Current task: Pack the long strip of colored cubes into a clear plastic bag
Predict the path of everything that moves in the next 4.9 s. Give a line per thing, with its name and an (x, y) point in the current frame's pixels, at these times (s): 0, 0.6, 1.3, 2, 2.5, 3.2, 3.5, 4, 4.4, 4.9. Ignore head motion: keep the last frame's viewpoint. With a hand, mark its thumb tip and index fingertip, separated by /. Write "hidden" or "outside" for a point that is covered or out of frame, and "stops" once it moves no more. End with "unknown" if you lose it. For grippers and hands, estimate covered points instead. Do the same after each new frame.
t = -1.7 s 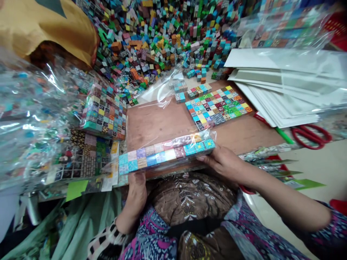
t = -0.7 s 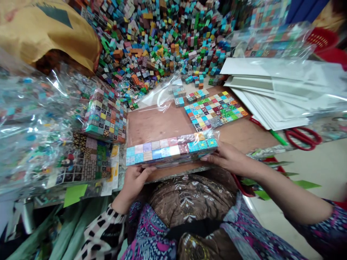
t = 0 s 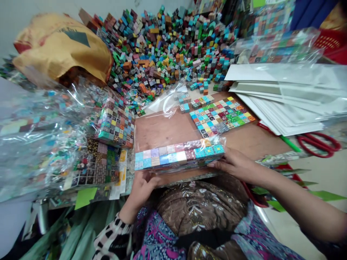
long strip of colored cubes: (179, 155) (180, 154) (175, 155) (172, 154) (174, 153) (204, 149) (211, 143) (212, 147) (215, 146) (212, 145)
clear plastic bag: (179, 152) (179, 152) (175, 151) (172, 150) (175, 148) (207, 153) (208, 156) (209, 156) (212, 156) (209, 155)
left hand: (158, 174)/(157, 164) (151, 168)/(143, 151) (158, 165)/(150, 154) (154, 163)/(146, 148) (160, 154)/(157, 136) (232, 129)/(231, 132) (228, 137)/(227, 128) (224, 134)/(211, 138) stops
right hand: (209, 163)/(200, 147) (208, 164)/(199, 148) (210, 165)/(202, 145) (209, 161)/(204, 141) (210, 162)/(206, 141) (213, 159)/(205, 138) (212, 159)/(205, 139) (219, 155)/(212, 137) (227, 147)/(218, 149) (224, 148)/(218, 149)

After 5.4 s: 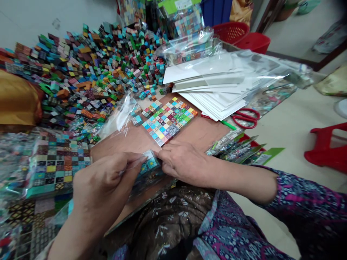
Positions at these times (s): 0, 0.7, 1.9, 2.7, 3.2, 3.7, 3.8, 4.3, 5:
clear plastic bag: (143, 179) (149, 179) (153, 159) (151, 159) (150, 159) (148, 179) (148, 179) (142, 181) (149, 157)
left hand: (138, 159)/(139, 161) (149, 162)/(149, 146) (156, 163)/(152, 143) (158, 164)/(154, 146) (155, 166)/(152, 154) (144, 162)/(142, 163) (143, 157)/(142, 163) (144, 153)/(148, 160) (153, 166)/(146, 155)

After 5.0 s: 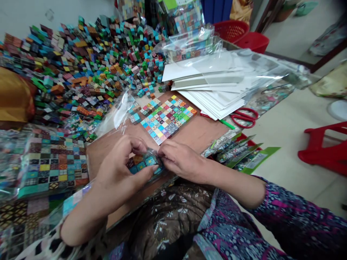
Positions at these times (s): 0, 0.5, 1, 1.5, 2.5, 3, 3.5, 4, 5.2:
long strip of colored cubes: (138, 165) (138, 165) (139, 164) (140, 165) (139, 165) (139, 165) (139, 166) (139, 165) (145, 163)
left hand: (152, 164)/(145, 154) (150, 163)/(146, 155) (151, 164)/(147, 154) (151, 166)/(150, 150) (152, 165)/(147, 145) (153, 166)/(148, 143) (153, 166)/(147, 143) (152, 165)/(146, 141) (154, 167)/(154, 144)
right hand: (164, 158)/(161, 163) (166, 161)/(158, 161) (168, 159)/(162, 162) (160, 163)/(163, 166) (163, 164)/(163, 165) (149, 158)/(154, 153) (155, 156)/(159, 158) (159, 160)/(159, 160) (164, 160)/(158, 159)

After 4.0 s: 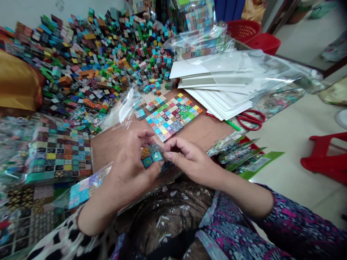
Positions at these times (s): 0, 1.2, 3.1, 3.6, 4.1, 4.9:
long strip of colored cubes: (146, 158) (151, 157) (119, 176) (122, 173) (128, 171) (124, 175)
clear plastic bag: (155, 149) (156, 152) (119, 173) (122, 169) (126, 167) (123, 171)
left hand: (158, 159)/(154, 135) (160, 162)/(163, 139) unknown
right hand: (166, 155)/(166, 155) (170, 156)/(163, 154) (158, 173)/(153, 146) (157, 173)/(154, 148) (154, 176)/(154, 147) (149, 179)/(150, 143)

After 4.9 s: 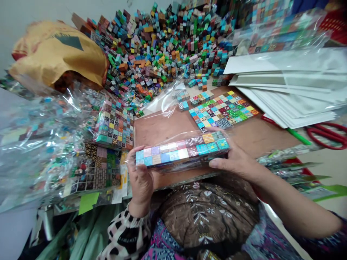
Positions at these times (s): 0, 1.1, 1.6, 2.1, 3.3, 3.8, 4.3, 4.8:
clear plastic bag: (181, 148) (180, 156) (180, 155) (184, 156) (182, 156) stops
left hand: (138, 166)/(143, 148) (151, 165)/(144, 149) (156, 164)/(157, 152) unknown
right hand: (208, 161)/(206, 130) (228, 133)/(221, 131) (228, 131)/(222, 130) (236, 142)/(232, 128) (235, 138)/(243, 145) (237, 142)/(241, 147) (238, 145)/(243, 147) (236, 148)/(231, 138)

